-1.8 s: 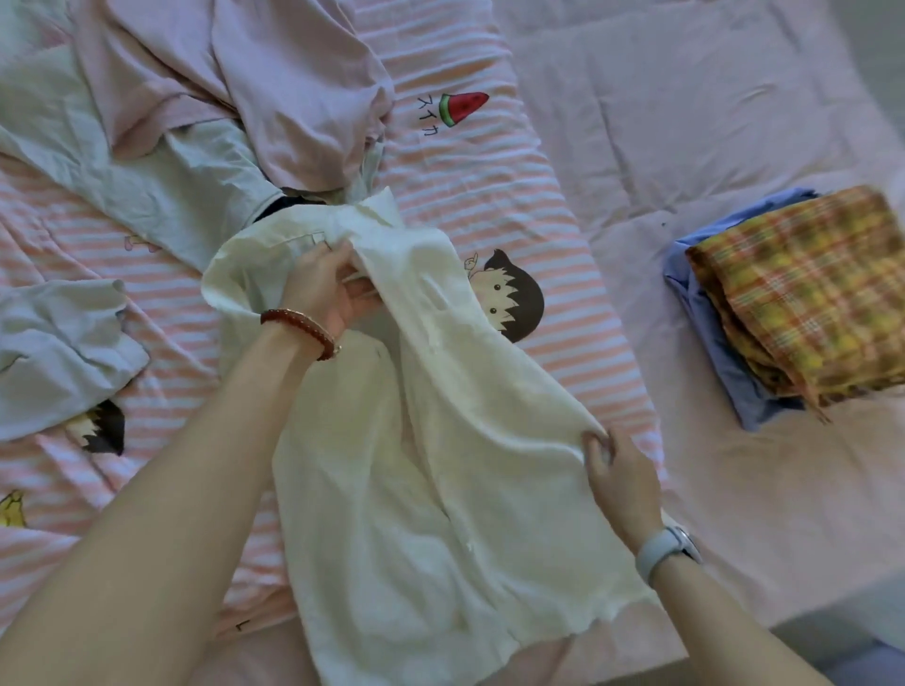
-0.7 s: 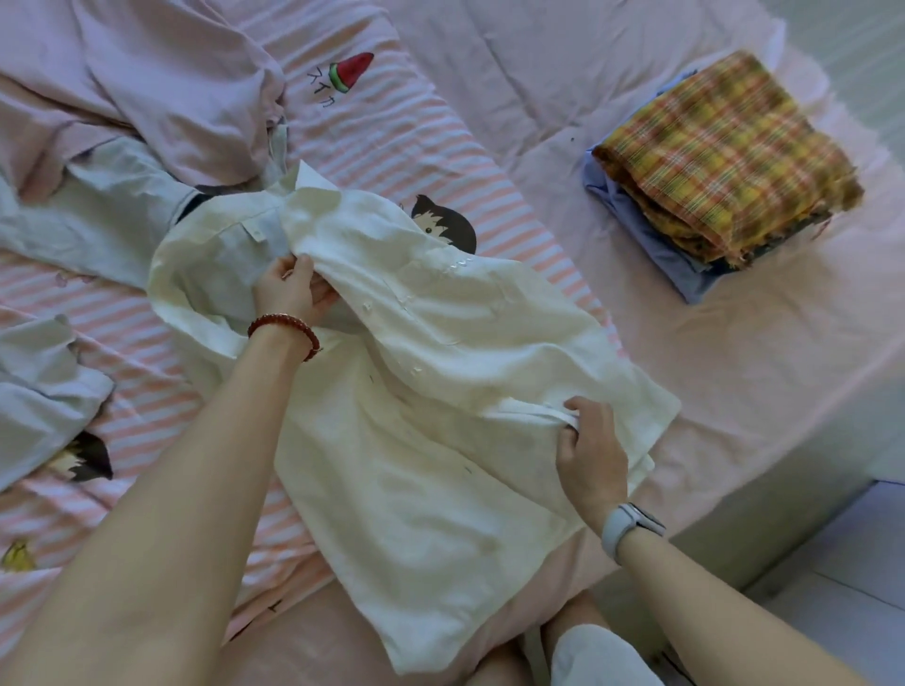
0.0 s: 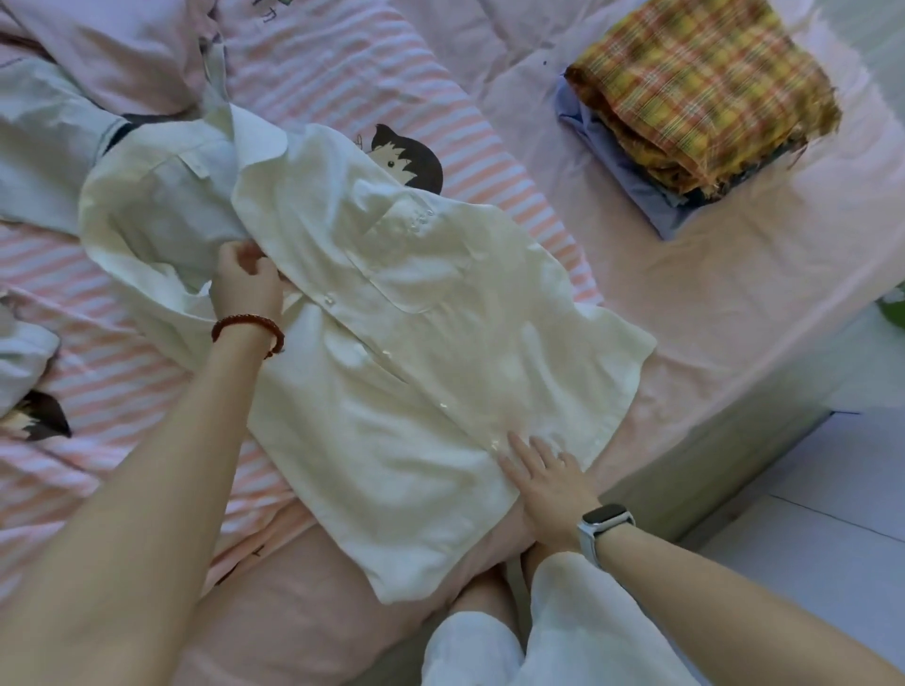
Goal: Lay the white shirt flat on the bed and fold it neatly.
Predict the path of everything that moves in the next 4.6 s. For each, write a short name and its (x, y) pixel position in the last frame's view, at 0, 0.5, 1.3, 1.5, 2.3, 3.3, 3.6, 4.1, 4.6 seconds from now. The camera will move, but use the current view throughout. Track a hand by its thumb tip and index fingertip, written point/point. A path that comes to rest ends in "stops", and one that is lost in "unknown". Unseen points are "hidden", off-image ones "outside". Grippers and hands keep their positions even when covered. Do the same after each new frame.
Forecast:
white collared shirt: (382, 347) (373, 341) (372, 346) (394, 336) (384, 328) (406, 320) (410, 322) (435, 295) (431, 309)
left hand: (256, 261)/(253, 243) (242, 282)/(241, 285) (263, 205)/(262, 212) (301, 208)/(300, 216) (295, 240)/(277, 210) (372, 196)/(344, 190) (330, 201)/(332, 204) (386, 192)/(342, 142) (446, 127)/(436, 159)
right hand: (535, 496)/(500, 444) (388, 391)/(372, 352) (459, 480)/(459, 473) (505, 471)/(521, 481) (494, 422)/(470, 382) (444, 280)/(409, 277) (443, 274)/(436, 276) (479, 105)/(476, 103) (554, 190)/(555, 177)

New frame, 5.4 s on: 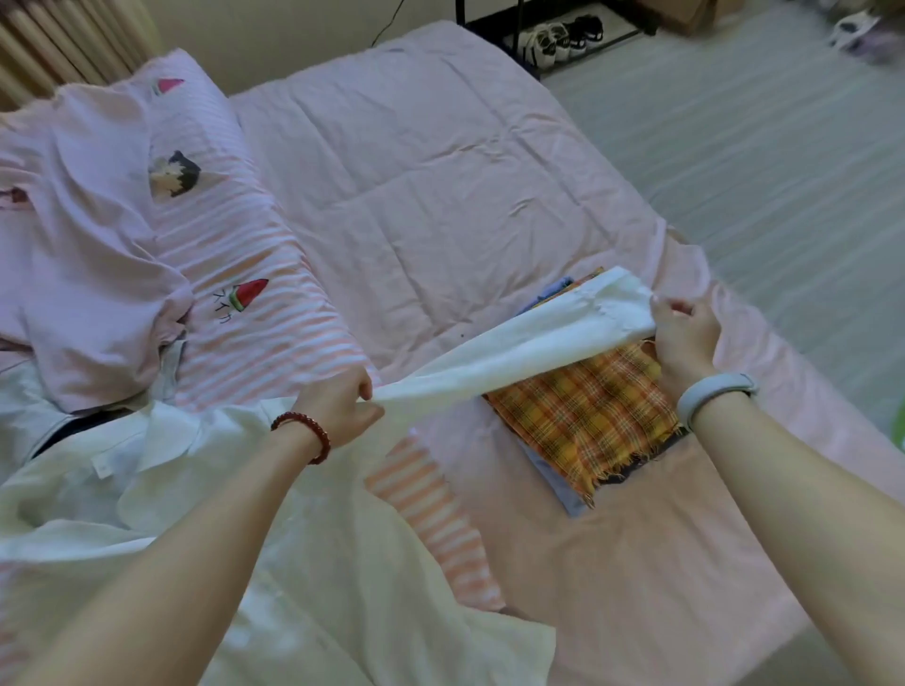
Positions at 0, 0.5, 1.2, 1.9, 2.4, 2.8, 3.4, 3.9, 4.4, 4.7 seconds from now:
white collared shirt: (311, 552) (342, 545) (332, 524) (290, 575) (235, 647) (251, 630) (249, 629) (195, 662) (208, 652) (174, 680)
left hand: (377, 401)/(367, 391) (445, 397)/(433, 366) (410, 314)/(409, 333) (309, 388)/(322, 391) (116, 598)/(147, 591) (45, 634)/(70, 637) (70, 667)/(83, 661) outside outside outside
right hand: (651, 295)/(653, 301) (603, 352)/(604, 351) (596, 300)/(603, 298) (427, 290)/(439, 263) (205, 622)/(193, 571) (304, 551)/(295, 507) outside/(139, 643) outside/(51, 685) outside outside

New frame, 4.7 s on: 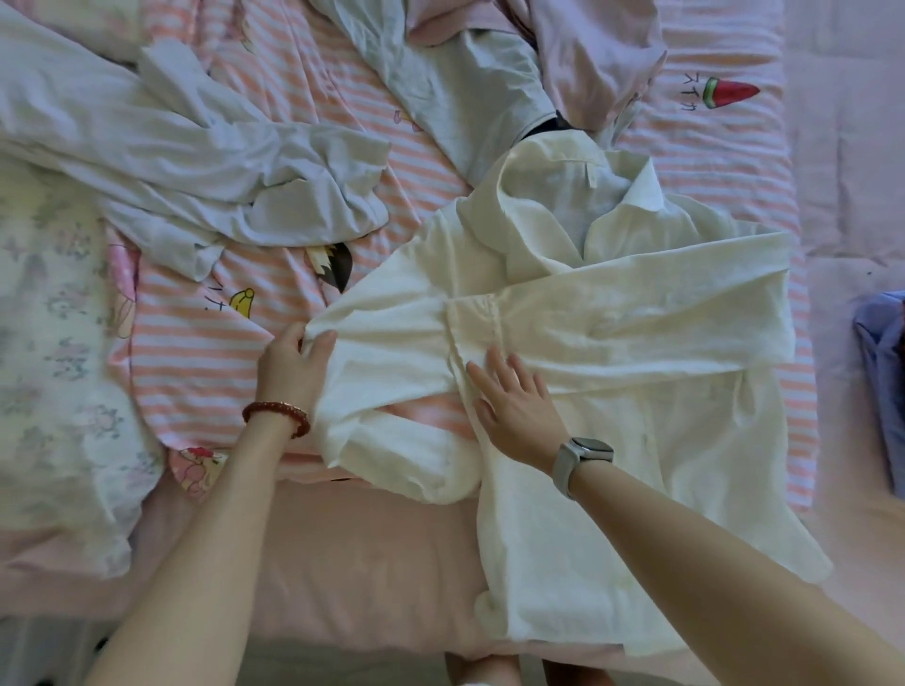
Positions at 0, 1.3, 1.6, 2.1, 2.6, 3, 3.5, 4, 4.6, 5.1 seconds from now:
white collared shirt: (601, 389) (594, 375) (594, 380) (595, 376) (599, 384) (575, 384) (573, 384) (586, 406) (558, 381) (567, 351)
left hand: (329, 329)/(322, 348) (272, 451)/(283, 452) (256, 429)/(255, 462) (314, 458)/(317, 467) (512, 377)/(519, 370) (477, 367)/(488, 334) (466, 350)/(461, 347) (539, 300)/(524, 314) (512, 448)/(464, 444) (481, 522)/(477, 520)
right hand: (479, 395)/(469, 361) (419, 424)/(395, 423) (380, 485)/(371, 462) (408, 494)/(395, 483) (593, 462)/(593, 442) (489, 511)/(480, 460) (525, 480)/(544, 483) (785, 338)/(778, 309) (669, 443)/(653, 399) (664, 570)/(644, 519)

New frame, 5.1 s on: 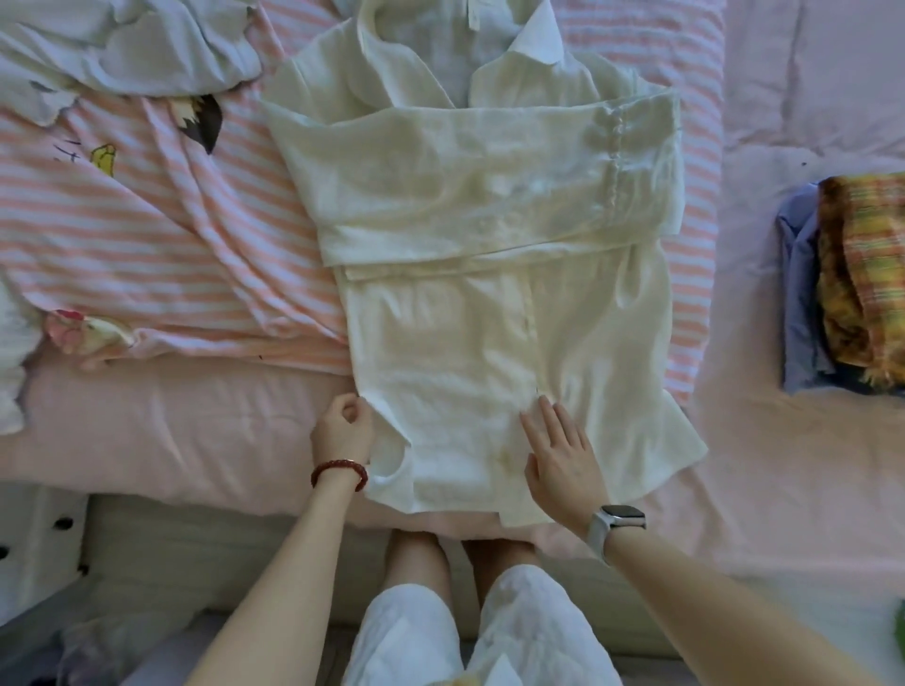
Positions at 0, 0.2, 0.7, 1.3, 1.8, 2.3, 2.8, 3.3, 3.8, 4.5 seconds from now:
white collared shirt: (495, 255) (501, 258) (495, 259) (482, 261) (467, 267) (488, 287) (488, 287) (493, 267) (501, 266) (499, 262)
left hand: (360, 397)/(360, 398) (422, 458)/(396, 454) (317, 501)/(311, 501) (475, 486)/(467, 435) (473, 479)/(463, 433) (449, 358)/(443, 326) (352, 87)/(340, 12) (409, 38)/(396, 41) outside (457, 23)/(475, 7)
right hand: (536, 447)/(525, 401) (528, 478)/(527, 430) (581, 496)/(584, 455) (674, 432)/(665, 400) (705, 493)/(692, 505) (620, 347)/(626, 298) (572, 93)/(581, 34) (506, 64)/(495, 48) (516, 29)/(507, 16) (532, 26)/outside

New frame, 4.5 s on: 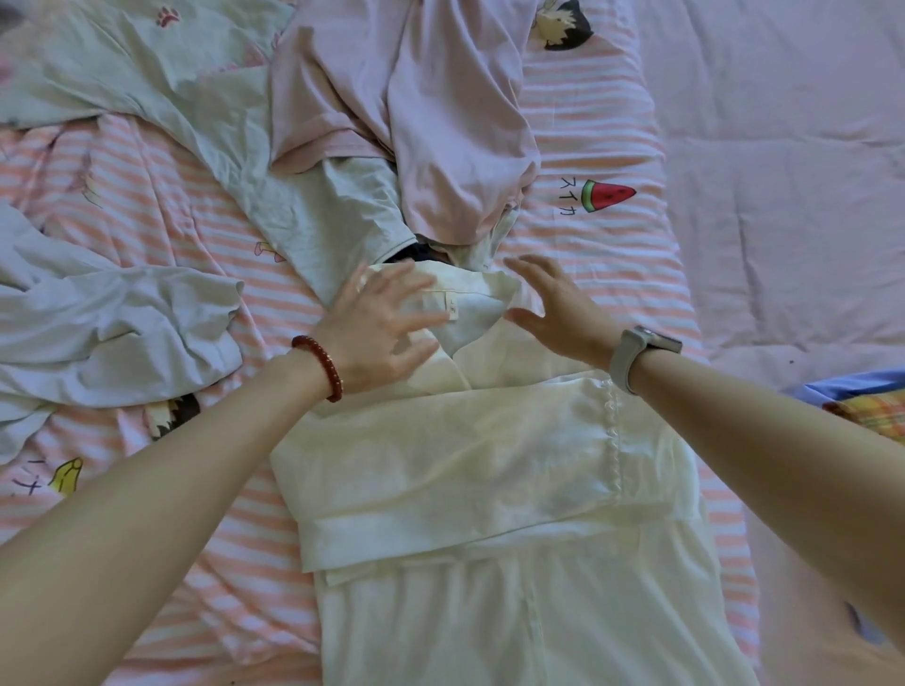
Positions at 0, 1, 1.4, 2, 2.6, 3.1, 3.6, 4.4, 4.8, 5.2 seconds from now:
white collared shirt: (502, 488) (520, 618) (520, 631) (515, 644) (514, 650) (512, 646) (512, 511) (507, 552) stops
left hand: (434, 339)/(448, 305) (382, 537)/(374, 511) outside (346, 530)/(348, 507) (335, 534)/(352, 494) (315, 518)/(306, 520) (261, 427)/(253, 419) (344, 674)/(346, 615) (311, 527)/(278, 483) (368, 558)/(356, 496)
right hand: (505, 309)/(504, 255) (573, 483)/(575, 461) outside/(617, 652) (653, 511)/(648, 483) (616, 502)/(595, 452) (648, 480)/(652, 474) (705, 387)/(711, 379) (656, 649)/(646, 600) (586, 519)/(579, 466) (651, 508)/(646, 456)

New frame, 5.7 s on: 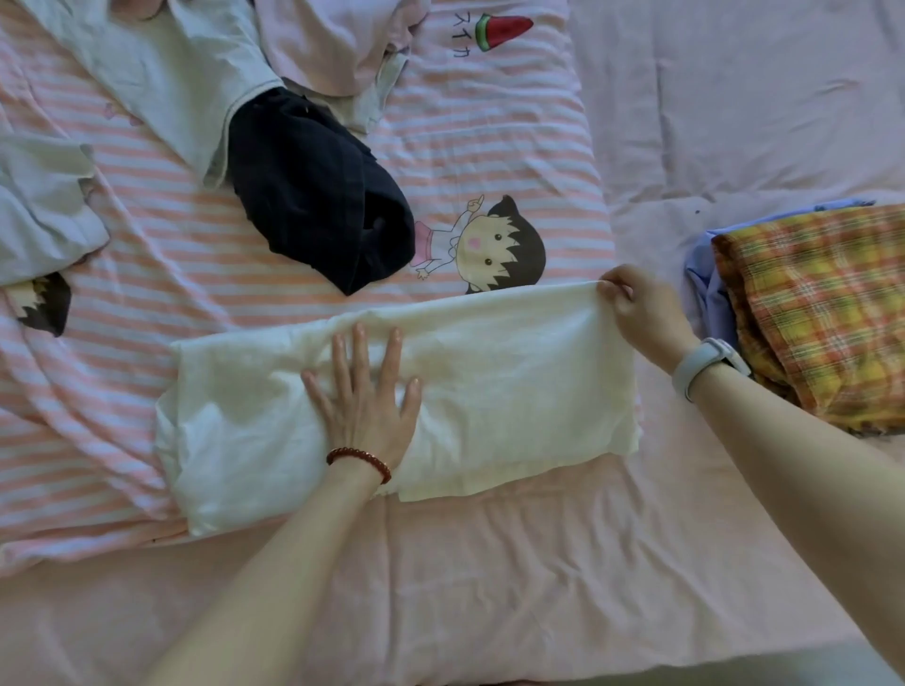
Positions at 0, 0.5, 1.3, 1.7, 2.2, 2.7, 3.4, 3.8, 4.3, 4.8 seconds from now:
white collared shirt: (410, 403) (405, 401) (396, 407) (358, 417) (307, 415) (315, 423) (309, 422) (314, 426) (365, 499) (754, 474)
left hand: (411, 377)/(389, 327) (474, 416)/(457, 361) (450, 425)/(453, 371) (392, 407)/(394, 374) (125, 446)/(175, 453) (180, 470)/(191, 473) (194, 432)/(137, 426) (201, 428)/(198, 435) (244, 499)/(236, 485) (656, 444)/(650, 434)
right hand: (605, 283)/(600, 287) (620, 360)/(616, 360) (604, 397)/(603, 410) (516, 386)/(518, 395) (181, 457)/(182, 415) (322, 415)/(308, 364) (365, 418)/(377, 404) (360, 411)/(376, 405) (435, 488)/(444, 466) outside

